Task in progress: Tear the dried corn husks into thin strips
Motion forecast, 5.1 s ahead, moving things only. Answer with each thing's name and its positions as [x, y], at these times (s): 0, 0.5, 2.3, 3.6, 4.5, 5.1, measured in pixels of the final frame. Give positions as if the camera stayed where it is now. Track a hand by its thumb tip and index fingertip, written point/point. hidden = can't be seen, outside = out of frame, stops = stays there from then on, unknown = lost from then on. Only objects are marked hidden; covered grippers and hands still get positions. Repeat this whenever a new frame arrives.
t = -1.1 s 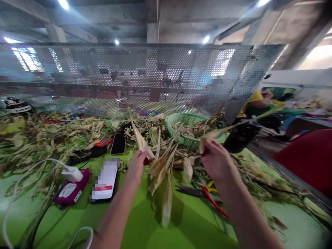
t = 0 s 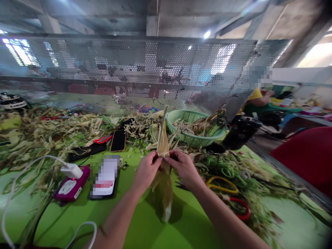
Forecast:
dried corn husk strips: [163, 142] [164, 144] [176, 136] [182, 145] [159, 162] [197, 137]
pale dried corn husk: [167, 199] [167, 199] [167, 199] [167, 199] [167, 199] [176, 161]
left hand: [163, 157]/[164, 159] [163, 158]/[165, 159] [157, 151]/[157, 158] [170, 165]/[175, 166] [157, 164]/[157, 165] [163, 156]/[163, 159]
right hand: [165, 157]/[166, 158] [164, 157]/[166, 160] [175, 151]/[175, 148] [176, 146]/[172, 150] [168, 174]/[176, 177] [176, 158]/[178, 155]

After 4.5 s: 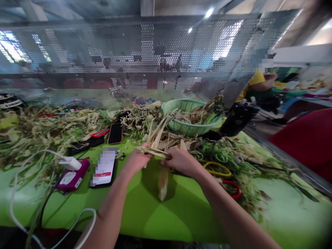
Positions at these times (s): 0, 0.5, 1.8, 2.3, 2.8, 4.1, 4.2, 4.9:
dried corn husk strips: [155, 151] [189, 124] [170, 135] [171, 133] [173, 133] [291, 129] [285, 124] [211, 118]
pale dried corn husk: [163, 183] [168, 148] [160, 142] [160, 143] [160, 140] [285, 100] [249, 108] [187, 134]
long tan corn husks: [151, 146] [151, 146] [151, 146] [151, 146] [151, 146] [151, 146] [152, 147] [163, 125]
left hand: [153, 154]/[153, 154] [158, 145]/[158, 148] [158, 149]/[158, 151] [159, 149]/[160, 151] [157, 147]/[158, 149] [142, 138]/[141, 140] [154, 145]/[149, 138] [160, 136]/[151, 123]
right hand: [163, 162]/[171, 164] [169, 146]/[171, 143] [160, 149]/[160, 147] [160, 149]/[157, 146] [157, 150]/[155, 147] [270, 124]/[269, 138] [238, 126]/[243, 131] [188, 135]/[186, 136]

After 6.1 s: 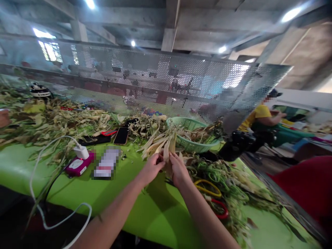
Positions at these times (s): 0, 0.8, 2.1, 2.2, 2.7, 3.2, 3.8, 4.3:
dried corn husk strips: [172, 145] [161, 145] [145, 148] [146, 148] [147, 146] stops
left hand: [166, 162]/[166, 160] [166, 162]/[168, 157] [148, 145]/[148, 145] [148, 145]/[148, 144] [154, 149]/[154, 148] [153, 148]/[153, 146] [150, 146]/[150, 146] [150, 146]/[151, 147]
right hand: [167, 153]/[166, 151] [162, 154]/[155, 150] [154, 163]/[151, 164] [151, 165]/[149, 168] [150, 167]/[151, 164] [152, 161]/[152, 162] [150, 169]/[152, 162] [151, 167]/[152, 161]

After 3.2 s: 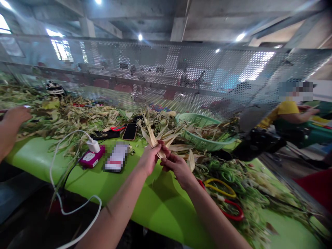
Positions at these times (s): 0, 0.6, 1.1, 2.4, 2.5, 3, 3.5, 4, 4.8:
dried corn husk strips: [156, 142] [156, 142] [157, 142] [165, 138] [170, 143] [182, 148] [180, 149] [181, 146] [177, 146]
left hand: [162, 144]/[162, 143] [159, 142]/[160, 143] [160, 143]/[161, 144] [166, 146]/[166, 152] [171, 153]/[169, 154] [172, 160]/[172, 159] [175, 160]/[173, 162] [178, 157]/[179, 160] unknown
right hand: [162, 158]/[161, 159] [160, 165]/[162, 159] [160, 164]/[161, 158] [166, 154]/[164, 150] [168, 153]/[164, 150] [171, 154]/[169, 153] [186, 146]/[181, 148] [180, 148]/[177, 150] [175, 152]/[172, 147]

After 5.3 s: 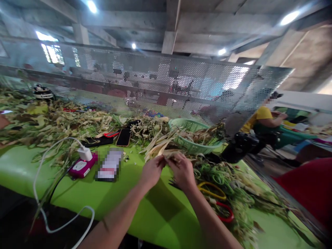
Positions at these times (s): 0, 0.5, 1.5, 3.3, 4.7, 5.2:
dried corn husk strips: [169, 155] [170, 154] [171, 154] [177, 150] [175, 156] [176, 153]
left hand: [166, 161]/[168, 165] [165, 160]/[168, 163] [168, 161]/[169, 164] [174, 156]/[178, 159] stops

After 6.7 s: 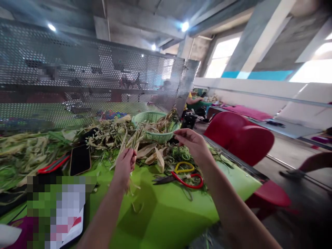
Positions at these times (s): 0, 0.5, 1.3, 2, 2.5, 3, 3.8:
short pale corn husk piece: [160, 160] [160, 160] [160, 160] [146, 155] stops
right hand: [176, 137]/[174, 134] [157, 166]/[149, 158] [168, 155]/[162, 153] [162, 161]/[155, 155] [172, 163]/[166, 160] [176, 156]/[170, 154] [176, 163]/[171, 160]

